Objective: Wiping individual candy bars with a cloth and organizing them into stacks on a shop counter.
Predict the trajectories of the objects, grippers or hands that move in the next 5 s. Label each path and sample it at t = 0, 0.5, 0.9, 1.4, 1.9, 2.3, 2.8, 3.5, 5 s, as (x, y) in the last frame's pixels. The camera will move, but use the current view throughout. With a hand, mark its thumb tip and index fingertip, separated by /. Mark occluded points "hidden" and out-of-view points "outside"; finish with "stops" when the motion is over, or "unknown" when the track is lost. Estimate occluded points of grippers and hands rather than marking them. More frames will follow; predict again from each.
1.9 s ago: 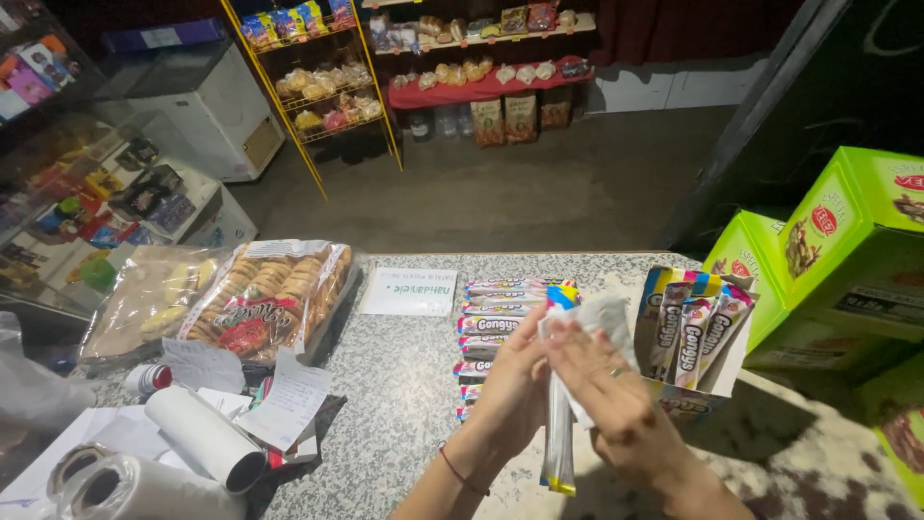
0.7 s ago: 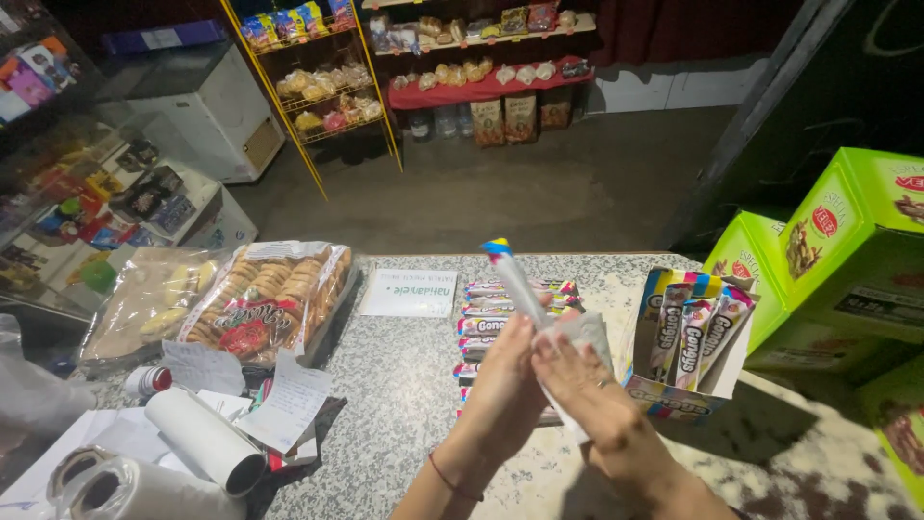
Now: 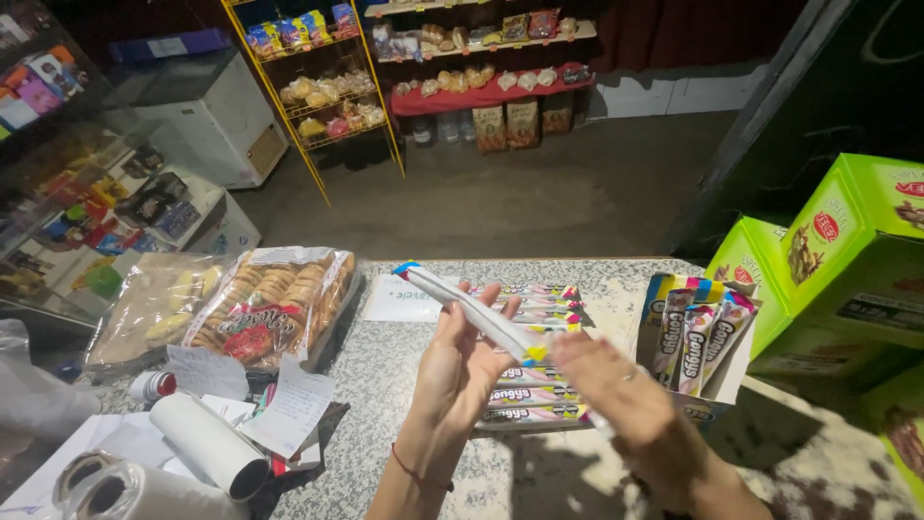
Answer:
white wiping cloth: (595, 416) (645, 401) (687, 372) (628, 359) (619, 343) (583, 343) (532, 373) (587, 354) (783, 415)
Gongys candy bar: (474, 313) (532, 335) (597, 371) (568, 402) (564, 404) (544, 391) (494, 347) (529, 309) (685, 376)
left hand: (458, 305)/(472, 288) (527, 322)/(525, 312) (595, 370)/(594, 337) (595, 375)/(602, 331) (585, 360)/(606, 345) (540, 326)/(560, 317) (483, 304)/(496, 286) (540, 328)/(564, 318) (631, 422)/(633, 376)
right hand: (601, 388)/(560, 363) (632, 392)/(600, 363) (658, 374)/(653, 354) (658, 399)/(615, 356) (659, 360)/(613, 317) (590, 411)/(541, 374) (517, 468)/(504, 423) (562, 414)/(536, 393) (757, 354)/(747, 339)

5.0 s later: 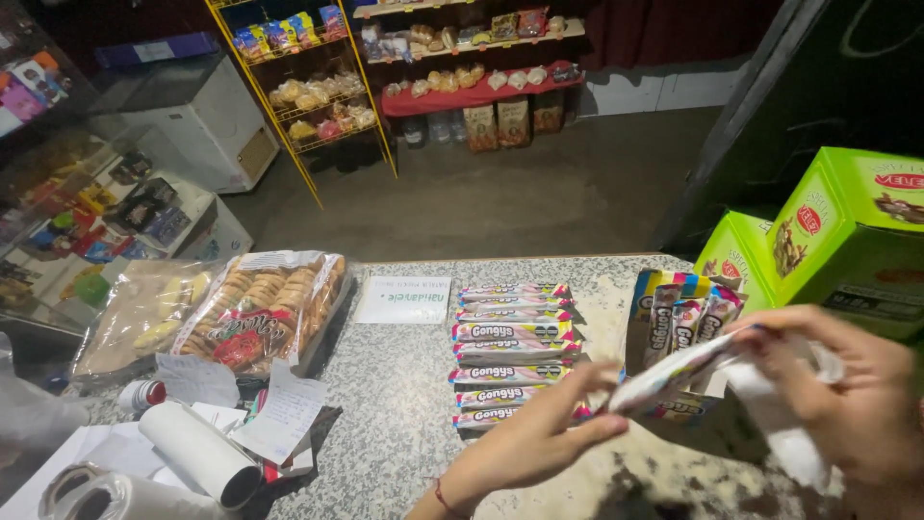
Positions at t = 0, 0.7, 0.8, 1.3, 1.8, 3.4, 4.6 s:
white wiping cloth: (772, 407) (672, 361) (675, 353) (743, 306) (756, 304) (565, 357) (595, 346)
Gongys candy bar: (676, 371) (649, 339) (646, 340) (647, 341) (647, 341) hidden hidden
Gongys candy bar: (515, 350) (515, 350) (515, 350) (524, 349) (528, 314) (522, 313) (583, 361)
left hand: (623, 419)/(624, 373) (570, 369)/(551, 315) (556, 370)/(546, 323) (489, 365)/(508, 354) (523, 334)/(519, 329) (535, 329)/(545, 297) (566, 347)/(591, 364)
right hand: (746, 348)/(737, 334) (646, 325)/(654, 302) (651, 319)/(663, 278) (735, 299)/(766, 244) (753, 315)/(768, 279) (562, 417)/(530, 397) (594, 395)/(590, 354)

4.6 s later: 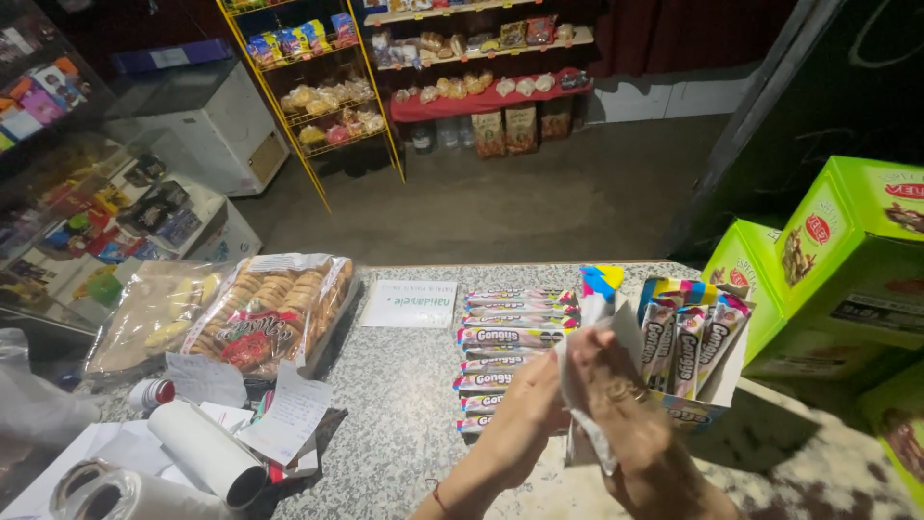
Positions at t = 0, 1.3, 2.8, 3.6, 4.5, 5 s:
white wiping cloth: (601, 354) (572, 356) (587, 400) (608, 366) (569, 399) (557, 383)
Gongys candy bar: (589, 368) (546, 399) (552, 400) (514, 326) (473, 322) (507, 337)
left hand: (572, 354)/(597, 371) (540, 336)/(554, 301) (552, 344)/(541, 317) (529, 327)/(563, 334) (473, 309)/(498, 308) (504, 313)/(533, 308)
right hand: (600, 403)/(596, 361) (607, 410)/(559, 368) (557, 410)/(550, 387) (606, 372)/(599, 368) (567, 403)/(553, 387) (563, 431)/(531, 394)

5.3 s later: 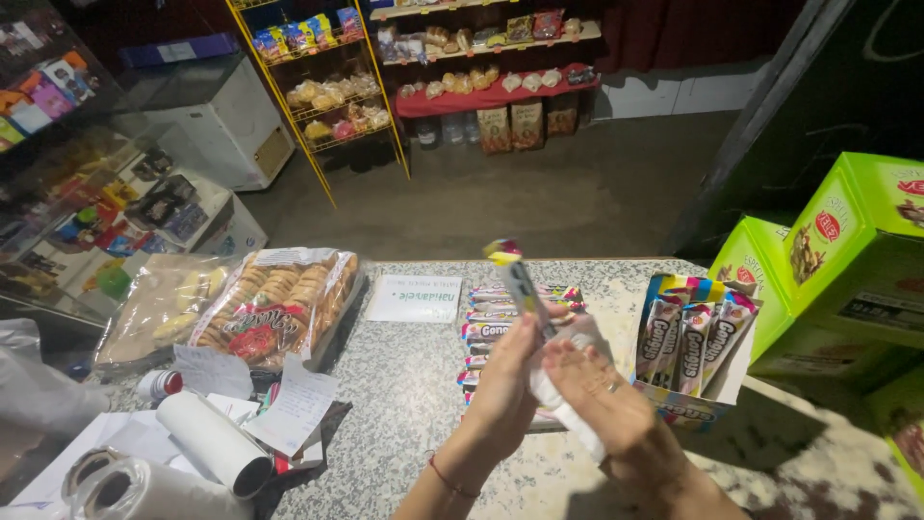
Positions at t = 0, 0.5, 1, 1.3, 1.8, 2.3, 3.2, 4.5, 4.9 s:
white wiping cloth: (566, 378) (576, 366) (599, 342) (586, 367) (641, 386) (666, 373) (762, 374) (787, 322) (773, 320)
Gongys candy bar: (533, 321) (563, 358) (595, 425) (580, 435) (567, 416) (557, 389) (671, 322) hidden hidden
left hand: (539, 319)/(567, 317) (570, 341)/(579, 324) (595, 389)/(603, 344) (593, 423)/(598, 335) (582, 420)/(596, 321) (568, 358)/(573, 311) (607, 390)/(574, 330) (537, 331)/(534, 315) (497, 350)/(516, 340)
right hand: (579, 403)/(554, 363) (585, 405)/(558, 356) (604, 386)/(581, 340) (606, 389)/(566, 354) (610, 381)/(600, 321) (658, 347)/(630, 356) (745, 331)/(735, 312) (732, 341)/(751, 293) (769, 338)/(776, 257)

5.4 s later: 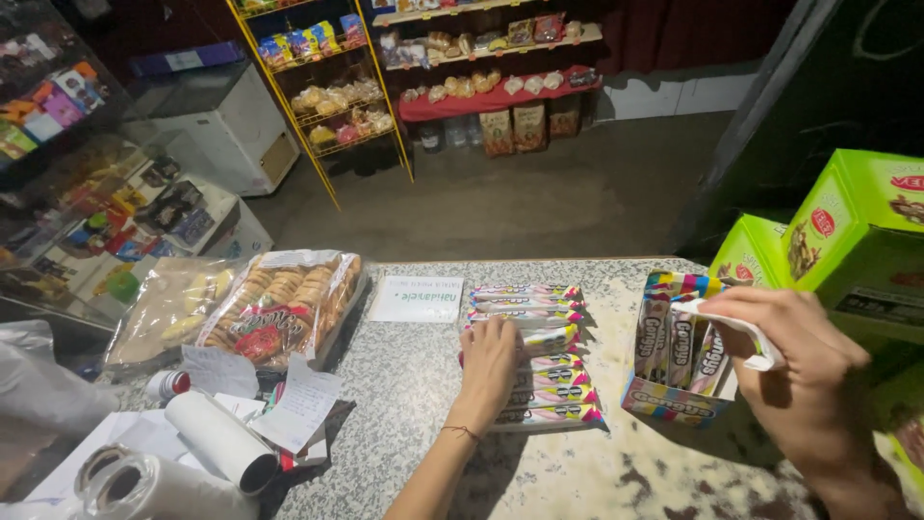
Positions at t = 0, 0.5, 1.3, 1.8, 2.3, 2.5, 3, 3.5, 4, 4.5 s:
white wiping cloth: (733, 331) (673, 349) (573, 367) (602, 362) (567, 352) (582, 341) (594, 328) (579, 335) (591, 328) (586, 323)
Gongys candy bar: (525, 342) (521, 316) (504, 312) (529, 321) (537, 308) (550, 326) (578, 369) (565, 387) (546, 386) (551, 373)
left hand: (509, 346)/(512, 344) (539, 321)/(543, 319) (510, 314)/(519, 287) (539, 323)/(551, 307) (543, 328)/(565, 320) (558, 337)/(578, 324) (581, 369)/(599, 334) (584, 378)/(590, 322) (554, 329)/(573, 322) (551, 318)/(578, 315)
right hand: (721, 327)/(707, 308) (696, 376)/(645, 327) (568, 406)/(531, 381) (608, 378)/(591, 346) (566, 393)/(541, 374) (597, 374)/(560, 347) (609, 362)/(581, 325) (596, 381)/(563, 346) (603, 372)/(566, 336) (588, 403)/(565, 335)

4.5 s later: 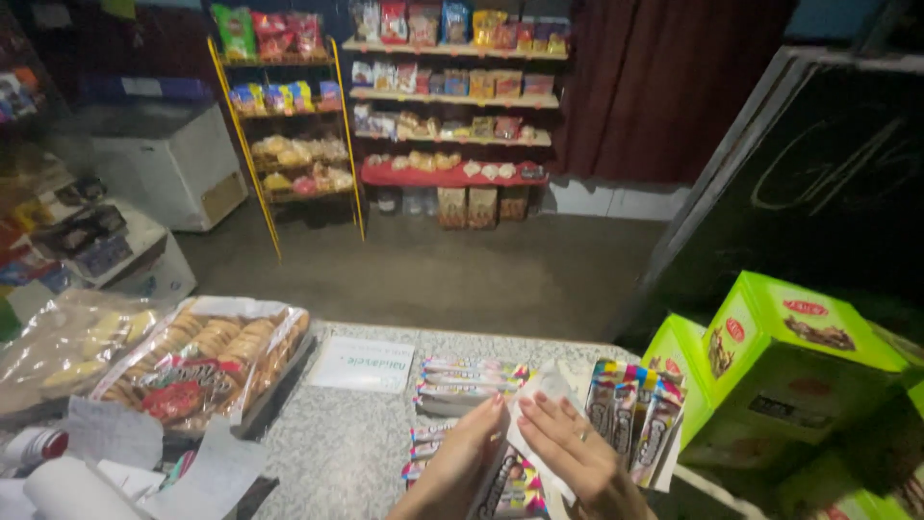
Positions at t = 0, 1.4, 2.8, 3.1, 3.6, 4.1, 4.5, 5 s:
white wiping cloth: (543, 412) (549, 420) (517, 426) (515, 417) (523, 409) (513, 425) (504, 431) (534, 400)
Gongys candy bar: (505, 462) (476, 496) (465, 388) (465, 387) (501, 385) (497, 418) (502, 467) (502, 478)
left hand: (506, 402)/(531, 401) (495, 400)/(497, 446) (484, 403)/(496, 401) (487, 405)/(498, 399) (500, 406)/(527, 404) (482, 400)/(501, 383) (482, 399)/(502, 416) (501, 401)/(532, 417)
right hand: (543, 498)/(522, 422) (567, 471)/(526, 411) (519, 489)/(492, 462) (546, 476)/(505, 435) (530, 473)/(508, 429) (516, 492)/(486, 453) (528, 492)/(494, 451) (545, 472)/(514, 426)

